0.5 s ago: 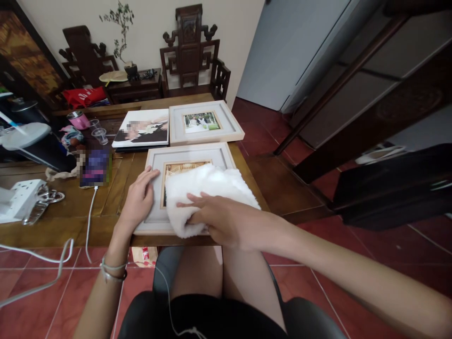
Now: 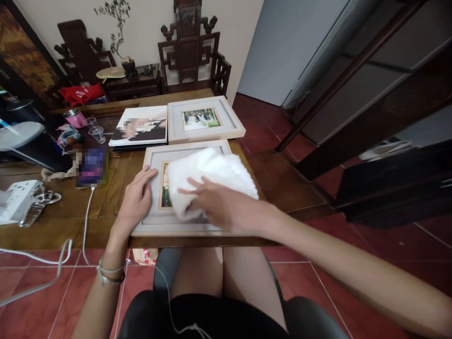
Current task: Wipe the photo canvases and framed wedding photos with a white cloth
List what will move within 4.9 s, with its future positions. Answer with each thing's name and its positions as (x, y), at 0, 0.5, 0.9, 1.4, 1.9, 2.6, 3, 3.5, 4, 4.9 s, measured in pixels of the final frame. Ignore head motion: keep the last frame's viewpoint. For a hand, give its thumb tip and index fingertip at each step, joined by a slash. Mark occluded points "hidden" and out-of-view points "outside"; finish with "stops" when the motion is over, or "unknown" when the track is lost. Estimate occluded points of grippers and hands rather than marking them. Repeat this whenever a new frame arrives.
white fluffy cloth: (210, 185) (215, 185) (226, 158) (208, 218) (210, 156) (198, 176) (194, 183) (225, 170) (223, 217) (218, 220)
right hand: (212, 212)/(186, 218) (220, 197)/(195, 204) (218, 178)/(200, 178) (208, 250)/(183, 246) (201, 184)/(183, 180) (194, 197)/(172, 194) (188, 215)/(168, 214) (227, 191)/(201, 193) (229, 255)/(197, 257) (224, 253)/(195, 254)

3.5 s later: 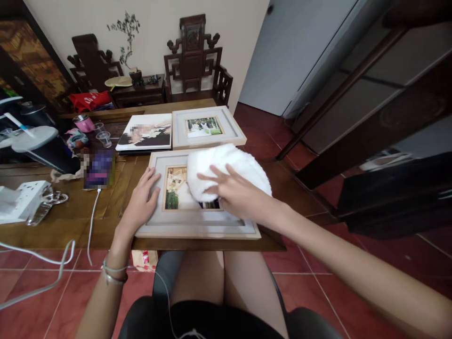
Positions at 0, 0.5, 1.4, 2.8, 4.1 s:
white fluffy cloth: (227, 176) (225, 221) (220, 224) (222, 160) (209, 228)
right hand: (229, 196)/(203, 198) (232, 258)/(200, 260) (226, 256)/(197, 256) (218, 180)/(204, 180) (203, 267)/(183, 258)

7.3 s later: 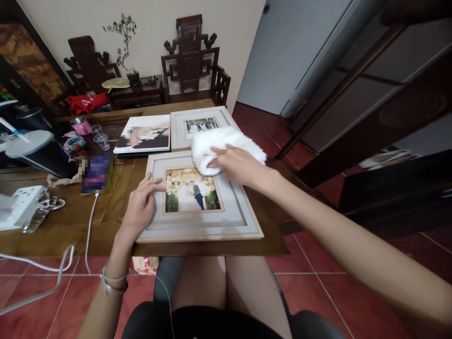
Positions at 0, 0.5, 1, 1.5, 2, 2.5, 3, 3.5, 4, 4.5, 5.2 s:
white fluffy cloth: (225, 153) (251, 205) (240, 184) (213, 165) (217, 237) (204, 150) (196, 228) (185, 167) (254, 192) (262, 193) (242, 210)
left hand: (152, 193)/(166, 192) (152, 193)/(168, 190) (154, 191)/(161, 177) (160, 192)/(164, 179) (160, 191)/(163, 179) (159, 190)/(164, 179) (156, 184)/(160, 175) (150, 183)/(152, 167) (153, 191)/(160, 175) (152, 191)/(163, 178) (153, 191)/(162, 178)
right hand: (229, 168)/(206, 169) (263, 227)/(224, 229) (229, 206)/(209, 202) (210, 184)/(189, 180) (218, 293)/(190, 277) (198, 173)/(181, 169) (203, 258)/(168, 257) (170, 195)/(161, 193) (252, 211)/(225, 215) (260, 225)/(229, 221) (229, 248)/(210, 240)

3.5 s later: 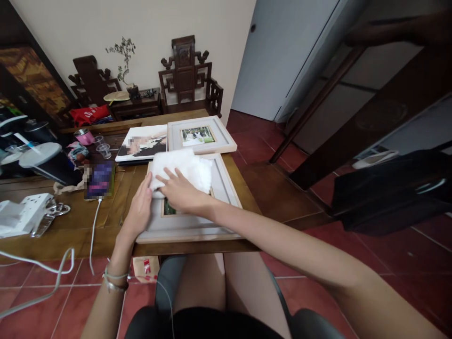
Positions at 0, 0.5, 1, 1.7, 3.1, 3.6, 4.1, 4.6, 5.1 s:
white fluffy cloth: (182, 172) (243, 192) (250, 193) (234, 210) (255, 204) (209, 150) (221, 224) (206, 156) (209, 224)
left hand: (149, 187)/(152, 173) (153, 195)/(159, 180) (151, 195)/(162, 182) (153, 195)/(161, 183) stops
right hand: (169, 198)/(160, 197) (242, 209)/(219, 215) (250, 223)/(223, 220) (223, 245)/(206, 239) (247, 229)/(225, 233) (210, 173)/(192, 166) (224, 257)/(196, 254) (203, 176)/(186, 169) (208, 260)/(179, 248)

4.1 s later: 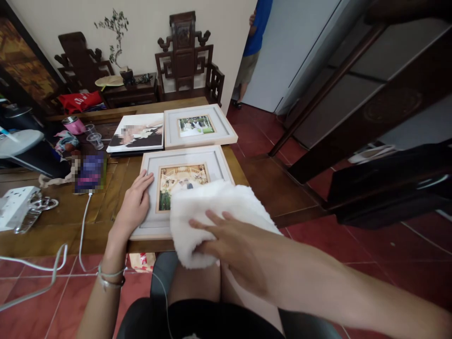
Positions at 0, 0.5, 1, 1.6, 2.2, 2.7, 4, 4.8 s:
white fluffy cloth: (219, 221) (205, 148) (206, 220) (189, 168) (185, 179) (188, 197) (197, 222) (231, 164)
left hand: (148, 190)/(158, 177) (148, 190)/(158, 178) (149, 189)/(158, 177) (150, 186)/(155, 173) (150, 184)/(152, 169) (147, 184)/(150, 170) (152, 189)/(156, 175) (153, 190)/(157, 176)
right hand: (221, 256)/(192, 252) (201, 169)/(183, 162) (204, 258)/(174, 245) (186, 194)/(166, 189) (176, 201)/(161, 197) (181, 229)/(167, 226) (194, 257)/(171, 258) (226, 183)/(205, 181)

